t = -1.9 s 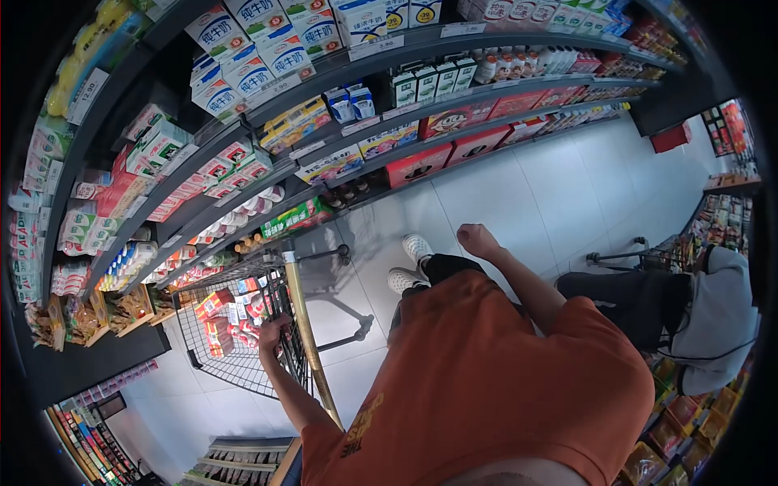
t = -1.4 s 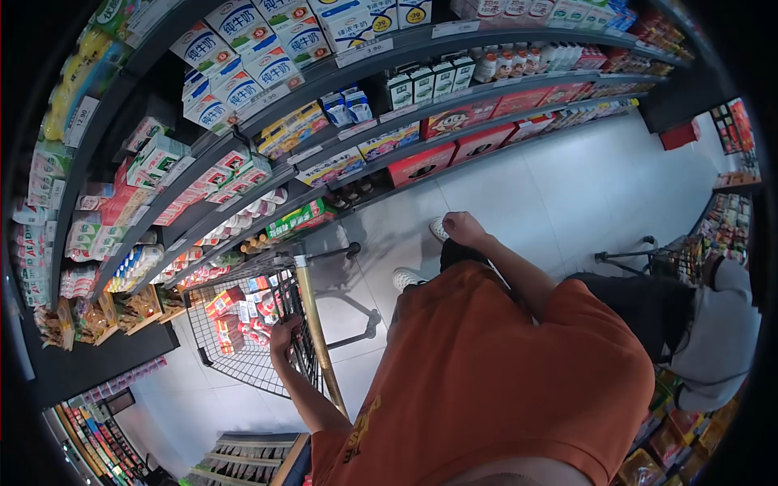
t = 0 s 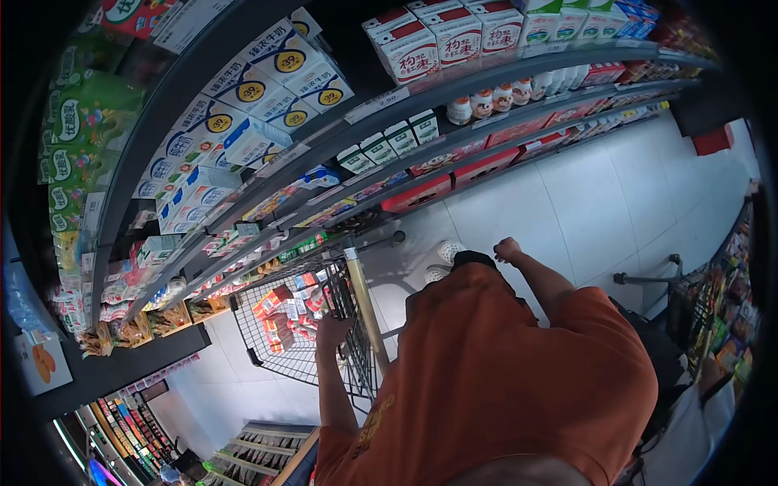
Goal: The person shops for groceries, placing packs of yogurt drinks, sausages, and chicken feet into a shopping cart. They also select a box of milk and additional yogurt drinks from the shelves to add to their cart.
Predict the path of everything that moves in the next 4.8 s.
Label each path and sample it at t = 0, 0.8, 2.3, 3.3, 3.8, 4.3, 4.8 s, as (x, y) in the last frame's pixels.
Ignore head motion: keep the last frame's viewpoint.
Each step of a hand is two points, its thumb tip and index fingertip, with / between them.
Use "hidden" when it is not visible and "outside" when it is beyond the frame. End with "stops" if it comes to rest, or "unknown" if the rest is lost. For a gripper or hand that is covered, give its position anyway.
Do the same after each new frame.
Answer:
wire shopping cart: (304, 322) (300, 320) (317, 333) (317, 333) (326, 336) (323, 334) (320, 326)
pack of orange-capped yogurt bottles: (490, 100) (490, 100) (468, 168) (290, 345) (287, 363) (321, 335) (342, 317)
left hand: (350, 320)/(342, 320) (352, 310)/(333, 298) (412, 290)/(366, 261) (288, 376)/(264, 358) (285, 377)/(286, 378) (330, 333)/(316, 332) (363, 322)/(344, 311)
right hand: (494, 248)/(495, 254) (490, 228)/(493, 229) (494, 175)/(468, 153) (341, 308)/(311, 273) (362, 327)/(376, 311) (390, 362)/(404, 344) (392, 352)/(403, 339)

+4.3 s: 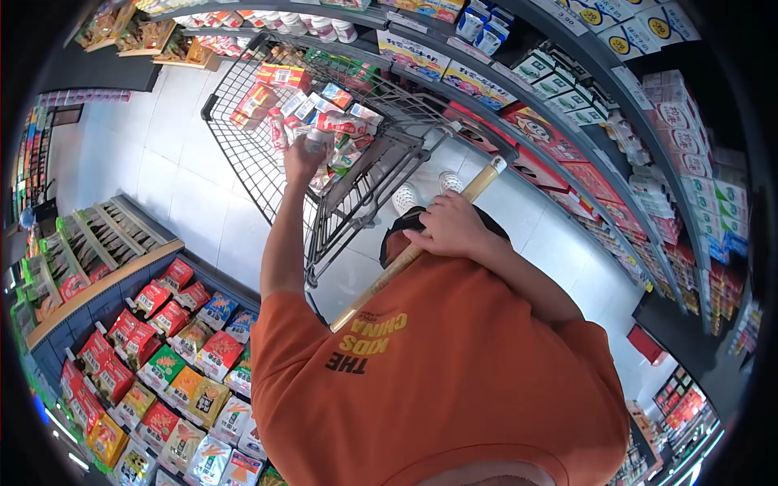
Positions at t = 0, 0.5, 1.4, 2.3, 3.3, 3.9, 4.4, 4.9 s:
wire shopping cart: (319, 146) (325, 136) (328, 130) (335, 122) (349, 125) stops
pack of orange-capped yogurt bottles: (314, 146) (342, 148) (337, 158) hidden hidden hidden hidden hidden
left hand: (324, 152)/(307, 139) (353, 171)/(346, 144) (401, 155)/(402, 136) (478, 135)/(458, 112) (511, 156)/(477, 153) stops
right hand: (411, 235)/(434, 228) (421, 226)/(443, 224) (418, 202)/(432, 201) (563, 199)/(567, 188) (650, 200)/(664, 189) (652, 195)/(660, 185) stops

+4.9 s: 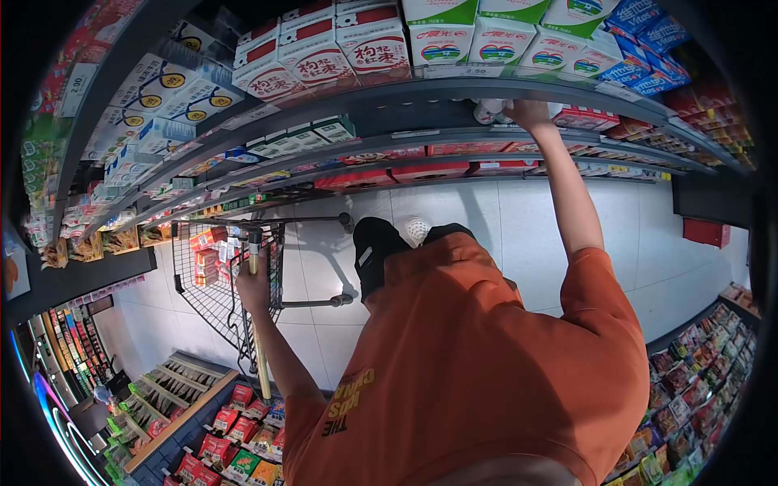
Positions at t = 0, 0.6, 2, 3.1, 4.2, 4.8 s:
wire shopping cart: (222, 273) (222, 273) (220, 299) (220, 299) (197, 282) (196, 283)
pack of white and green AD yogurt bottles: (513, 111) (513, 110) (268, 248) (172, 290) (243, 240) (236, 238)
left hand: (263, 252)/(257, 264) (262, 251)/(255, 262) (241, 285)/(228, 257) (162, 308)/(161, 298) (253, 231)/(241, 239) (256, 237)/(247, 232)
right hand: (507, 107)/(506, 84) (506, 109)/(507, 83) (300, 267)/(258, 266) (188, 275)/(195, 265) (226, 284)/(233, 284) (229, 290)/(237, 289)

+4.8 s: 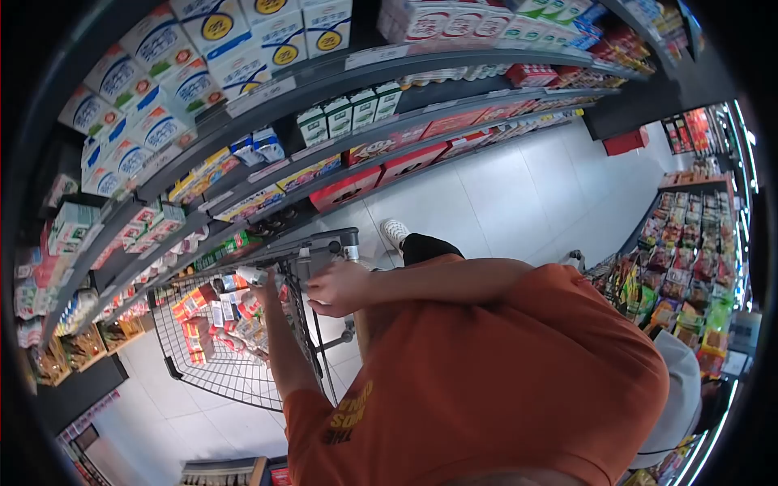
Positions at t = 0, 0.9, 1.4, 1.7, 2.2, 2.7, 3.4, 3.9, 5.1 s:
wire shopping cart: (241, 328) (274, 303) (313, 266) (328, 248) (322, 254) (416, 192) (416, 192) (416, 192) (289, 332)
pack of white and green AD yogurt bottles: (243, 279) (263, 265) (275, 256) stops
pack of red milk cartons: (531, 74) (531, 74) (531, 74) (536, 81) (548, 76) (545, 104) (551, 96) (573, 85) (279, 326)
left hand: (272, 267)/(253, 270) (305, 236)/(291, 233) (341, 222)/(315, 228) (352, 202)/(332, 209) (337, 209)/(320, 218) (530, 125)/(518, 91) (509, 131)/(493, 120) (534, 129)/(508, 110) (283, 299)/(276, 311)
right hand: (314, 304)/(323, 297) (365, 308)/(369, 299) (512, 111)/(511, 108) (530, 81)/(531, 69) (544, 82)/(537, 73) (531, 121)/(524, 108) (542, 115)/(523, 103) (536, 112)/(526, 96) (367, 257)/(361, 244)

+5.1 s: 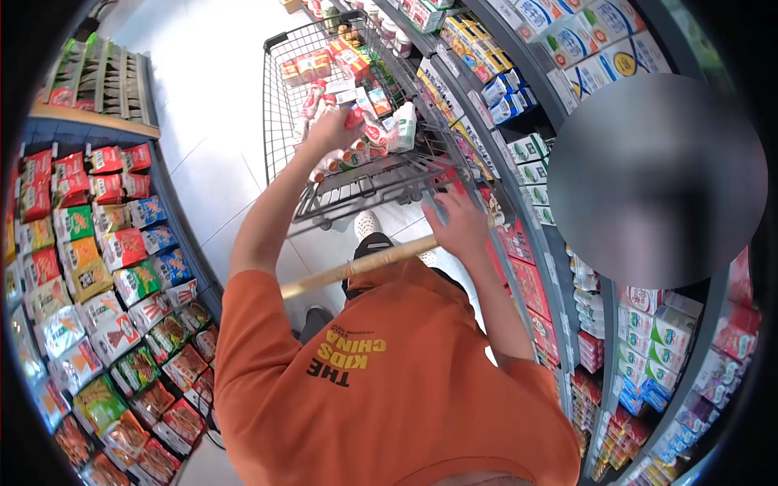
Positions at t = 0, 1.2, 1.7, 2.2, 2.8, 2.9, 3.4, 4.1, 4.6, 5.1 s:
wire shopping cart: (353, 128) (334, 103) (330, 85) (289, 76) (222, 60) (216, 54) (213, 6) outside outside outside
pack of red milk cartons: (353, 119) (368, 147) (254, 32) stops
left hand: (365, 128)/(349, 122) (364, 162)/(354, 142) (349, 159)/(338, 142) (306, 155)/(287, 129) (259, 180)/(247, 186) (249, 169)/(237, 175) (213, 109)/(204, 119) (183, 62)/(178, 67) (172, 33)/(167, 38) (170, 15)/(165, 18)
right hand: (430, 207)/(440, 200) (424, 203)/(435, 212) (424, 186)/(435, 194) (397, 140)/(409, 149) (318, 75)/(337, 82) (305, 75)/(325, 78) (267, 34)/(288, 36) (238, 0)/(254, 1) outside outside

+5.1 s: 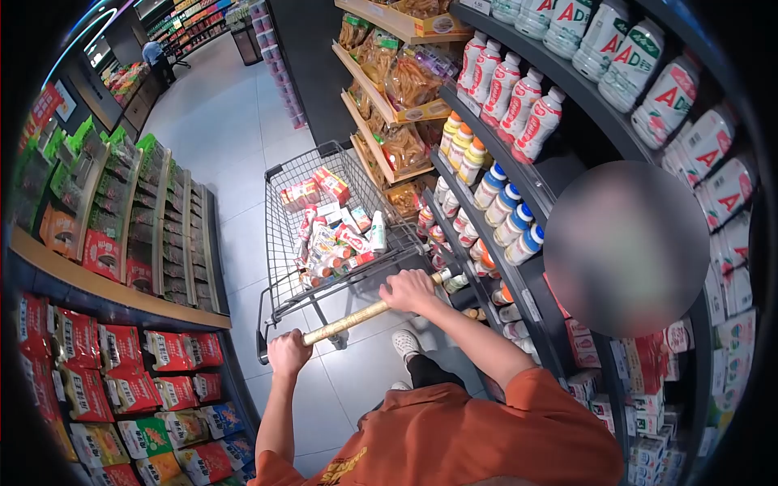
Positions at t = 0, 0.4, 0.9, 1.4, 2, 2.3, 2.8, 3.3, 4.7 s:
wire shopping cart: (333, 227) (334, 190) (323, 168) (304, 149) (310, 137) (321, 134) (324, 131) (319, 133) (304, 128)
left hand: (306, 339)/(298, 344) (293, 297)/(287, 301) (287, 265)/(281, 271) (278, 239)/(271, 242) (276, 222)/(268, 224) (285, 224)/(272, 228) (286, 219)/(281, 228) (283, 214)/(281, 220) (319, 153)/(322, 147)
right hand: (383, 288)/(395, 289) (368, 244)/(382, 249) (358, 221)/(373, 224) (345, 189)/(358, 196) (340, 180)/(352, 184) (342, 176)/(354, 183) (341, 173)/(353, 180) (339, 165)/(350, 170) (340, 154)/(351, 158)

